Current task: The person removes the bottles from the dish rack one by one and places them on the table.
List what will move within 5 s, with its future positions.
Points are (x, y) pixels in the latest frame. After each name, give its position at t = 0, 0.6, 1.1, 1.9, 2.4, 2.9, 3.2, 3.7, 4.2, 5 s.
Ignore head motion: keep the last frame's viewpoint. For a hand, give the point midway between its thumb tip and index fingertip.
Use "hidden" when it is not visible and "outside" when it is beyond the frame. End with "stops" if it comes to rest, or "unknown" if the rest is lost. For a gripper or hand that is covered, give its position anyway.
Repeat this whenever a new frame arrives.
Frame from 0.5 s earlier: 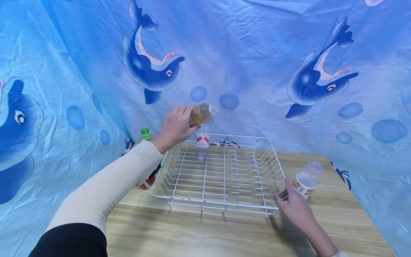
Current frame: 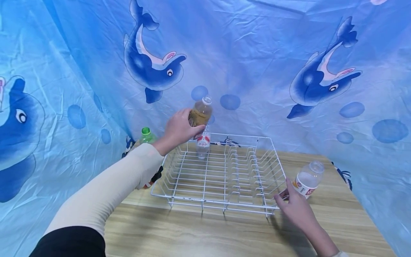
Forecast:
tea bottle with gold and red label: (198, 119) (202, 122) (206, 127) (218, 136) (223, 142) (228, 146) (231, 147) (235, 152) (243, 161) (247, 169)
left hand: (196, 119) (200, 122) (204, 127) (215, 138) (221, 144) (226, 149) (228, 150) (233, 155) (241, 164) (245, 173)
right hand: (280, 187) (280, 187) (280, 187) (275, 185) (272, 183) (269, 177) (264, 173) (253, 169) (245, 169) (242, 176)

